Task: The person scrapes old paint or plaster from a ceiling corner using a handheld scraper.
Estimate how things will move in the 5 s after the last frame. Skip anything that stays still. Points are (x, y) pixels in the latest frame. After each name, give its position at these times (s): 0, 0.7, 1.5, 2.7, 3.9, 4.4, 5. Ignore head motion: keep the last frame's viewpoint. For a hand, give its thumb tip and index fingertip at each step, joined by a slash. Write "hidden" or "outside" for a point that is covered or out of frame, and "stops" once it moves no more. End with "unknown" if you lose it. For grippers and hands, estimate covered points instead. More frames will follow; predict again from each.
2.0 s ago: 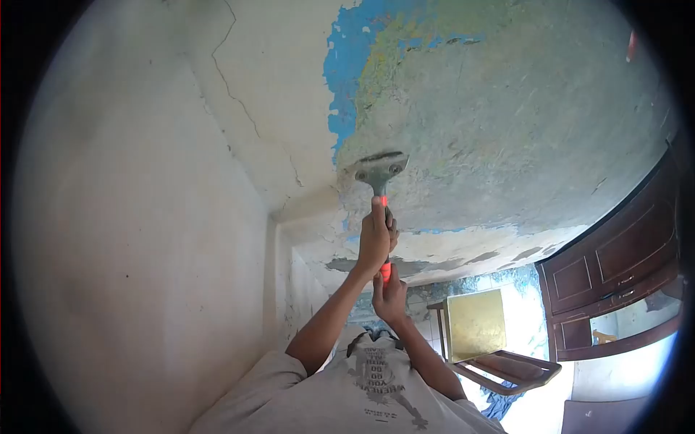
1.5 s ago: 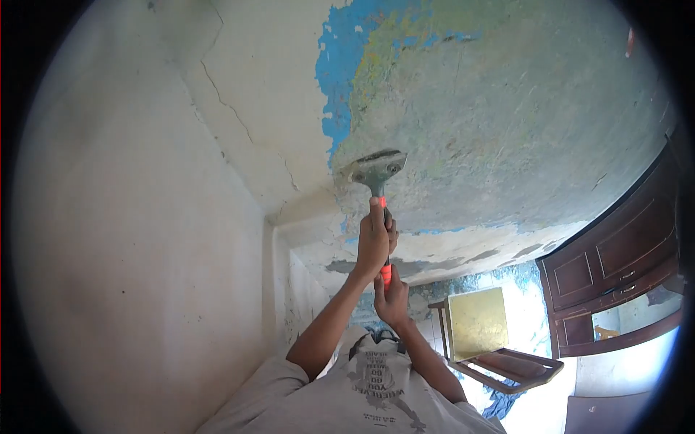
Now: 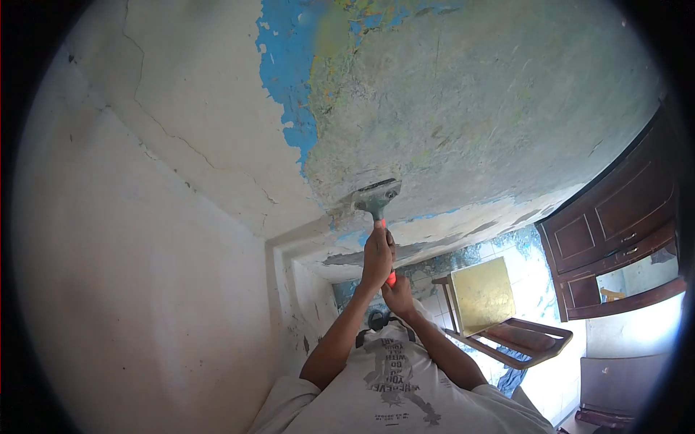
metal paint scraper with orange and black handle: (380, 224) (403, 219) stops
left hand: (376, 222)/(388, 243) (400, 218)/(410, 239) (389, 209)/(414, 213) (386, 212)/(410, 220) (388, 210)/(413, 216) (387, 211)/(412, 216) (394, 208)/(410, 220)
right hand: (379, 280)/(385, 286) (413, 269)/(406, 286) (458, 267)/(456, 247) (456, 277)/(451, 256) (463, 269)/(458, 247) (461, 266)/(457, 246) (435, 266)/(433, 259)

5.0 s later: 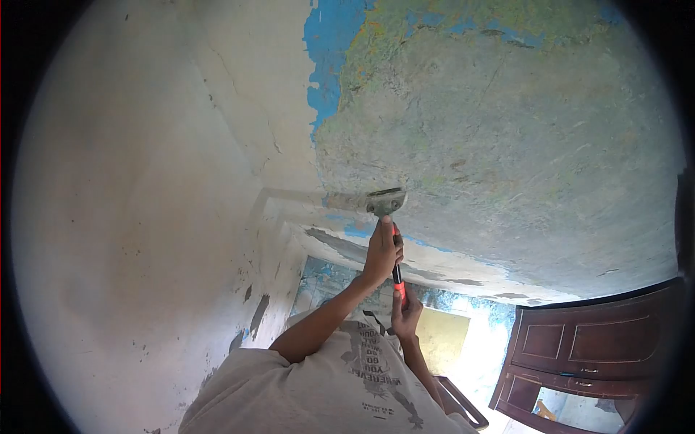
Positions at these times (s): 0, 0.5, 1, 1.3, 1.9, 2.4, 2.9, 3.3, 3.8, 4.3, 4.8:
metal paint scraper with orange and black handle: (392, 227) (398, 220) (394, 221) (392, 222) (397, 219) (396, 218) (402, 208) (399, 210) (399, 216) (402, 211) (402, 223)
left hand: (386, 216)/(395, 234) (400, 207)/(403, 227) (400, 210)/(397, 230) (399, 212)/(397, 230) (402, 209)/(400, 228) (402, 206)/(400, 226) (406, 199)/(402, 222) (405, 195)/(401, 219) (404, 203)/(400, 225) (406, 196)/(403, 221) (396, 200)/(403, 228)
right hand: (397, 291)/(399, 283) (384, 286)/(382, 284) (365, 285)/(363, 283) (366, 280)/(362, 283) (365, 280)/(364, 283) (366, 279)/(363, 281) (370, 273)/(367, 279) (369, 275)/(368, 281) (368, 278)/(367, 283) (370, 277)/(367, 283) (389, 293)/(396, 283)

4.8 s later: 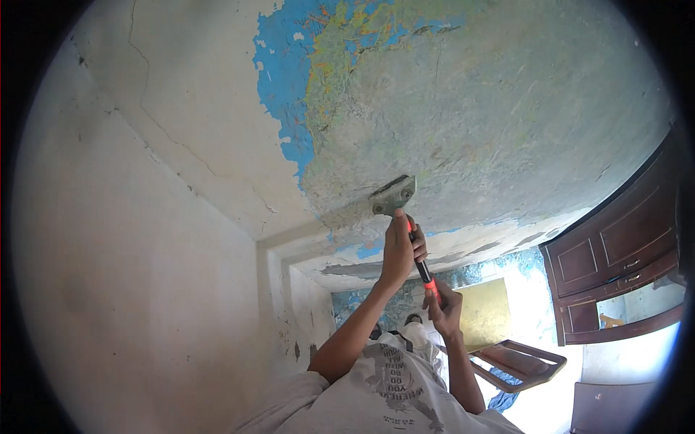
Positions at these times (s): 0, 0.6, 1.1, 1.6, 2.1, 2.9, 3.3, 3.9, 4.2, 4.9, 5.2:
metal paint scraper with orange and black handle: (408, 226) (408, 225) (393, 221) (373, 220) (366, 230) (362, 229) (361, 226) (365, 216) (371, 185) (371, 160) (375, 162)
left hand: (396, 208)/(412, 229) (396, 209)/(411, 229) (384, 207)/(397, 229) (371, 207)/(379, 229) (360, 215)/(369, 235) (359, 216)/(367, 237) (356, 211)/(367, 234) (365, 209)/(377, 218) (370, 180)/(389, 192) (371, 160)/(392, 180) (377, 161)/(398, 187)
right hand: (425, 290)/(427, 279) (422, 293)/(425, 280) (407, 294)/(410, 280) (387, 293)/(385, 279) (382, 295)/(378, 281) (382, 297)/(374, 288) (386, 293)/(376, 288) (388, 289)/(382, 277) (391, 292)/(381, 272) (395, 284)/(391, 259) (396, 293)/(405, 248)

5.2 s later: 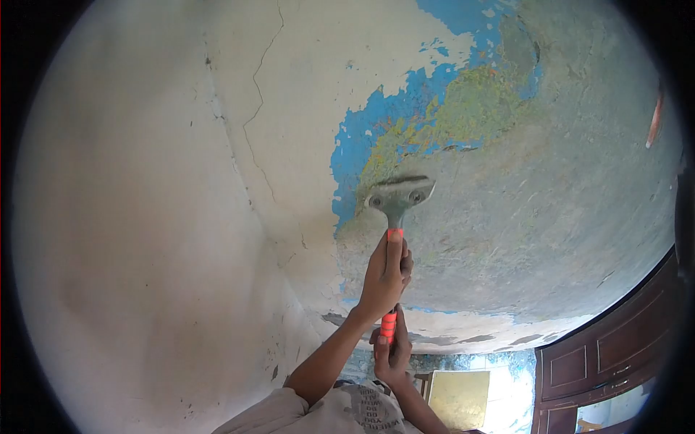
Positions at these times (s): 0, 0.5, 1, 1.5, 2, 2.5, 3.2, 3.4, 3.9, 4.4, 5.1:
metal paint scraper with orange and black handle: (395, 234) (368, 257) (358, 254) (352, 251) (347, 253) (346, 249) (348, 241) (347, 248) (349, 248) (349, 240) (348, 242)
left hand: (395, 233)/(405, 256) (368, 257)/(387, 264) (360, 255)/(378, 266) (353, 249)/(361, 268) (350, 253)/(355, 271) (351, 248)/(357, 263) (350, 242)/(357, 258) (350, 247)/(358, 261) (351, 245)/(359, 258) (348, 238)/(356, 261) (347, 237)/(356, 259)
right hand: (382, 337)/(400, 306) (382, 349)/(390, 322) (372, 351)/(379, 322) (357, 347)/(365, 320) (352, 350)/(357, 325) (350, 345)/(354, 319) stops

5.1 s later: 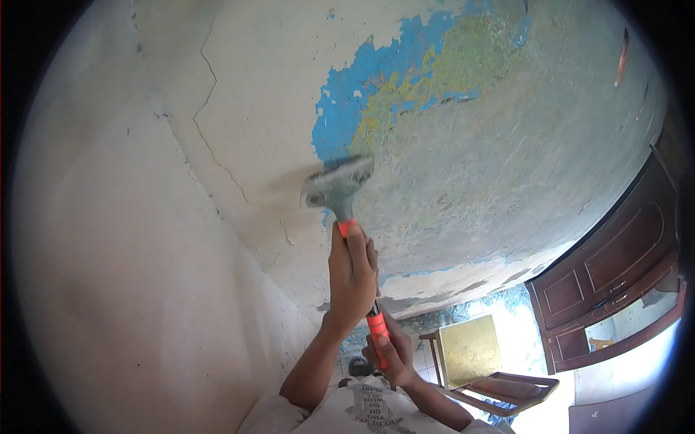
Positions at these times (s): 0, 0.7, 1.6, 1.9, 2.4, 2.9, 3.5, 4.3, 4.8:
right hand: (380, 336)/(372, 304) (379, 335)/(367, 307) (376, 332)/(359, 311) (376, 330)/(354, 325) (378, 328)/(361, 342) (377, 330)/(359, 345) stops

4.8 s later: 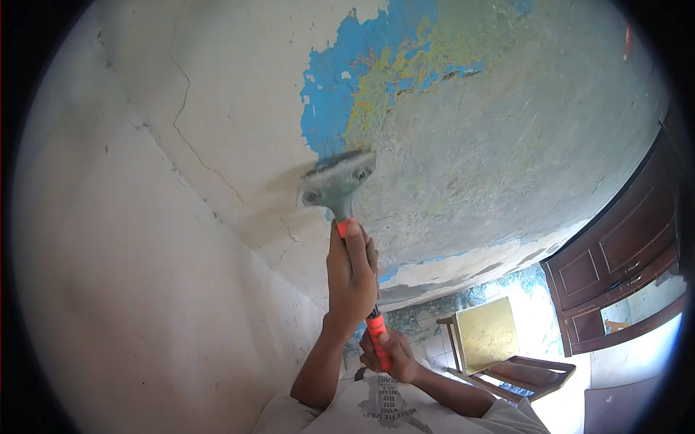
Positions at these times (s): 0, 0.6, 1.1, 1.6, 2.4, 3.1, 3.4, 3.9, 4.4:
metal paint scraper with orange and black handle: (346, 227) (369, 231) (353, 224) (350, 228) (347, 225) (350, 227) (350, 228) (348, 228) (348, 220)
left hand: (349, 222)/(364, 244) (374, 232)/(383, 236) (351, 219)/(374, 231) (351, 221)/(373, 232) (349, 216)/(372, 230) (351, 218)/(374, 233) (347, 218)/(371, 231) (346, 218)/(368, 233) (346, 213)/(369, 229)
right hand: (383, 331)/(368, 347) (398, 323)/(384, 337) (386, 336)/(382, 298) (387, 342)/(384, 307) (389, 341)/(382, 308) (392, 339)/(386, 304) (395, 340)/(387, 305) (392, 342)/(386, 306) (397, 338)/(389, 301)

